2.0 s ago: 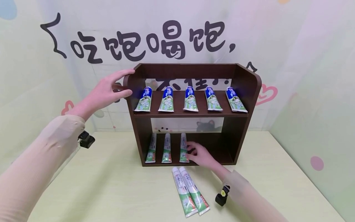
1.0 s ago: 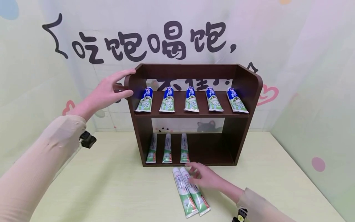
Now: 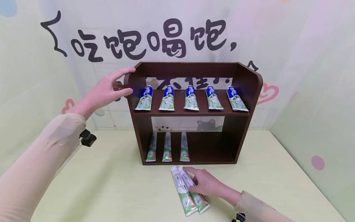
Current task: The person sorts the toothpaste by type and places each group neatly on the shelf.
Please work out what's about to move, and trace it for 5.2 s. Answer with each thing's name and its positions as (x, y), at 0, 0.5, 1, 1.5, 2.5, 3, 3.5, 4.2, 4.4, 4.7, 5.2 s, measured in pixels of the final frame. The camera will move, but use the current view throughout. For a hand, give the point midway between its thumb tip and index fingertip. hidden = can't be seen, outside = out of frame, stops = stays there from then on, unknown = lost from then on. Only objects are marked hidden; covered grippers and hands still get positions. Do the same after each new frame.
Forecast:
white and green toothpaste tube: (194, 190) (196, 189) (198, 175) (201, 156) (199, 143) (200, 142) (199, 146) stops
right hand: (179, 178) (182, 177) (185, 163) (190, 145) (191, 133) (191, 133) (190, 138) (192, 139) (193, 139) (192, 141) (191, 142)

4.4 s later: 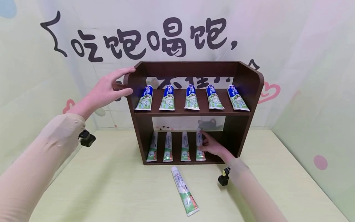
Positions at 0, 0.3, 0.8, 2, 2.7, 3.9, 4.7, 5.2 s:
right hand: (193, 139) (193, 141) (192, 142) (193, 144) (194, 143) (196, 139) (185, 144) (178, 155)

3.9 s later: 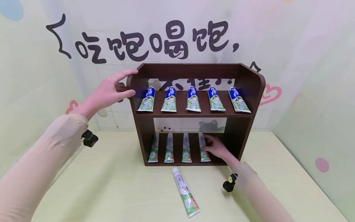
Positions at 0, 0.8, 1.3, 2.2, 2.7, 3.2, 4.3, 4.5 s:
right hand: (197, 140) (187, 145) (179, 156) (176, 178) (174, 182) (171, 183) (175, 184) (177, 180)

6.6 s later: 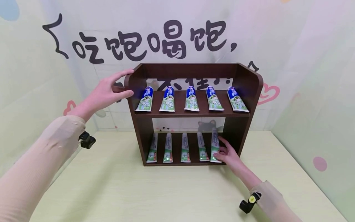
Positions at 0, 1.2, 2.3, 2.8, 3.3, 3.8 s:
right hand: (211, 145) (211, 148) (208, 153) (210, 151) (212, 149) (214, 149)

